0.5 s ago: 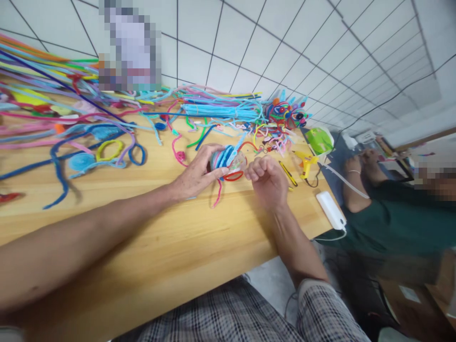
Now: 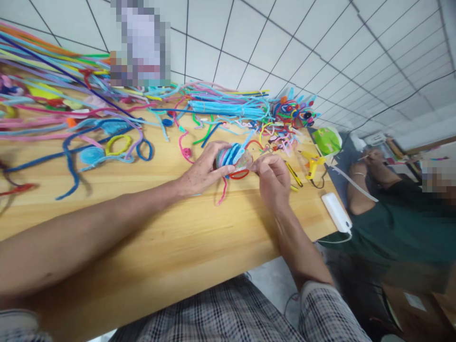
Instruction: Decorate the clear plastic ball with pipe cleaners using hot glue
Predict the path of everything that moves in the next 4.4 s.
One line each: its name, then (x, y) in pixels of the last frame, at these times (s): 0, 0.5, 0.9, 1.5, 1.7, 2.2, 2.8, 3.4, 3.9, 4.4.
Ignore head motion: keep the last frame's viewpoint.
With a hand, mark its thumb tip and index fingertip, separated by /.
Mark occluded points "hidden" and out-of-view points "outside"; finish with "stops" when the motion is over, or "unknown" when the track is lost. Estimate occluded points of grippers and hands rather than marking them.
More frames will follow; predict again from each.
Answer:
right hand: (262, 162)/(261, 169) (249, 167)/(253, 169) (244, 169)/(249, 170) (234, 198)/(233, 203) (229, 199)/(229, 204) (239, 167)/(239, 173) (241, 166)/(244, 169) (241, 163)/(248, 160) stops

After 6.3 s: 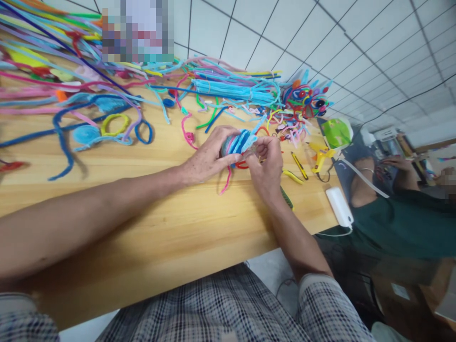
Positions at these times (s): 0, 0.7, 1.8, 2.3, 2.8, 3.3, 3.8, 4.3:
right hand: (248, 153)/(254, 146) (253, 150)/(260, 144) (246, 152)/(255, 143) (231, 190)/(229, 193) (246, 173)/(246, 176) (245, 155)/(243, 160) (248, 155)/(256, 149) (248, 155)/(256, 146)

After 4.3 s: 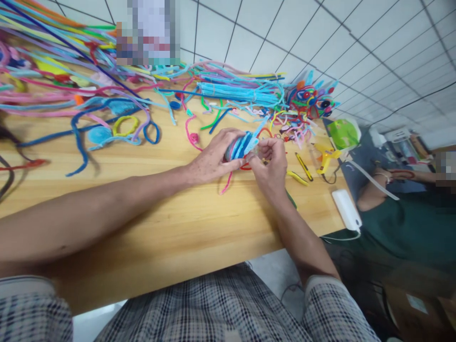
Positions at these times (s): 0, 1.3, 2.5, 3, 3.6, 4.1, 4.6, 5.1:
clear plastic ball wrapped with pipe cleaners: (242, 147) (243, 150) (243, 150) (241, 151) (240, 154) (239, 157) (234, 160) (237, 162)
left hand: (244, 164)/(249, 136) (243, 163)/(246, 137) (242, 161)/(243, 117) unknown
right hand: (251, 156)/(259, 147) (257, 151)/(262, 155) (252, 151)/(250, 139) (249, 153)/(250, 140) (248, 156)/(249, 142) (241, 166)/(249, 144) (230, 176)/(245, 146) (246, 162)/(248, 160)

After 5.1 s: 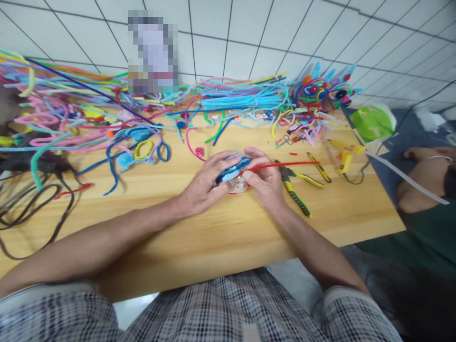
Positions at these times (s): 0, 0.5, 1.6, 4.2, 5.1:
clear plastic ball wrapped with pipe cleaners: (234, 173) (234, 176) (234, 177) (227, 163) (225, 161)
yellow hot glue gun: (349, 151) (349, 151) (349, 151) (349, 146) (267, 172)
left hand: (233, 182)/(245, 160) (234, 185)/(246, 163) (238, 190)/(247, 165) (230, 171)/(234, 150) (226, 166)/(229, 145)
right hand: (241, 173)/(246, 170) (240, 174)/(243, 172) (239, 174)/(244, 171) (339, 146)/(340, 149) (265, 182)/(260, 173)

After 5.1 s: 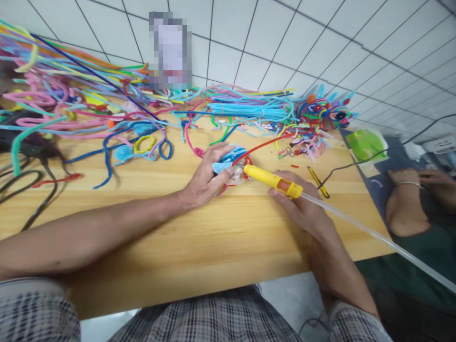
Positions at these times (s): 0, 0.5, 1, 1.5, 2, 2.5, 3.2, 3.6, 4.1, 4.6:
right hand: (271, 191)/(267, 181) (268, 191)/(265, 184) (266, 191)/(264, 187) (267, 189)/(266, 186) (267, 188)/(270, 190) (267, 188)/(271, 190) (266, 188)/(272, 188) (267, 188)/(273, 190) (266, 189)/(270, 188) (265, 188)/(268, 188)

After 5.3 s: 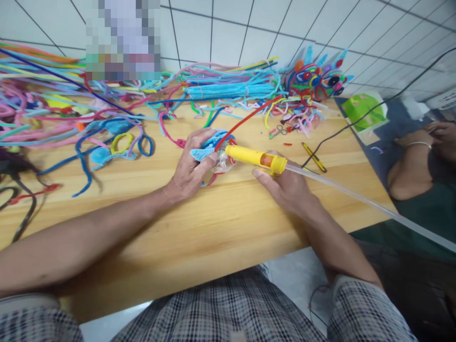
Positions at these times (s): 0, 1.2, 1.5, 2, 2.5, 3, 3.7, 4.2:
yellow hot glue gun: (257, 159) (256, 157) (286, 149) (323, 145) (341, 142) (333, 140) stops
left hand: (216, 155)/(220, 134) (215, 156)/(218, 134) (216, 156)/(217, 135) (217, 160)/(221, 137) (217, 161)/(218, 133) (220, 160)/(224, 135) (222, 160)/(226, 136) (225, 161)/(226, 140)
right hand: (252, 170)/(255, 169) (251, 170)/(254, 167) (275, 161)/(272, 159) unknown

